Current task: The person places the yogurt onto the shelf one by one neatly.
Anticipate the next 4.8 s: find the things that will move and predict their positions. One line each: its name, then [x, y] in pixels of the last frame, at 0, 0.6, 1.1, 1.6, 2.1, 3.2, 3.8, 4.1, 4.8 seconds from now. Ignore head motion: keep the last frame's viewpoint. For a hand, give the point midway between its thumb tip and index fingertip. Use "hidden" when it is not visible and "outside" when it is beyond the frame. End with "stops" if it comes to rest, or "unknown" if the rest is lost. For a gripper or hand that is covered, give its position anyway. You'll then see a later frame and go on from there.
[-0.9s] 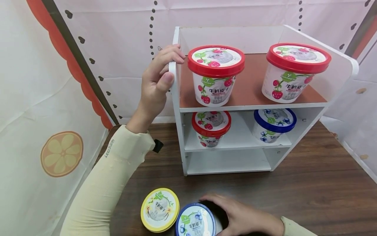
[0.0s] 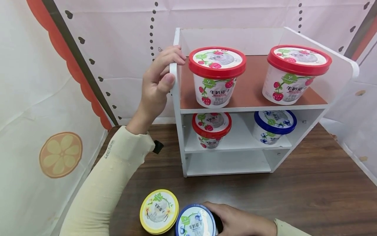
blue-lidded blueberry yogurt cup: [196, 223] [199, 220] [209, 202] [218, 184] [218, 177] [214, 165] [212, 163] stops
right hand: [194, 222] [197, 217] [207, 200] [214, 183] [214, 177] [211, 165] [210, 160] [207, 158] [207, 156]

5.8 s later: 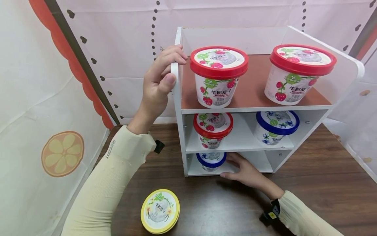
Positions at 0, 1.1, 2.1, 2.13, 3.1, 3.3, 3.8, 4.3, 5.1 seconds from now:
yellow-lidded yogurt cup: [160, 211] [160, 211] [160, 211] [160, 211] [160, 211] [162, 210] [169, 210] [190, 199] [227, 182]
right hand: [214, 162] [198, 195] [172, 198] [171, 198] [160, 207] [161, 207] [169, 205] [188, 196] [223, 180]

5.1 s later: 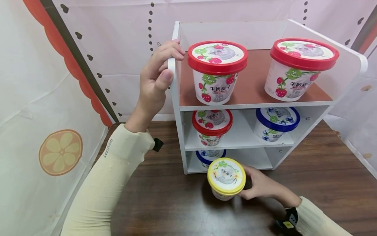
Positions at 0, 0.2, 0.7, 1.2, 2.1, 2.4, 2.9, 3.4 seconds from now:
yellow-lidded yogurt cup: [226, 179] [237, 173] [249, 164] [253, 162] [253, 158] [253, 157] [256, 156] [257, 155]
right hand: [223, 178] [233, 173] [246, 165] [249, 158] [259, 152] [249, 153] [258, 153] [258, 156]

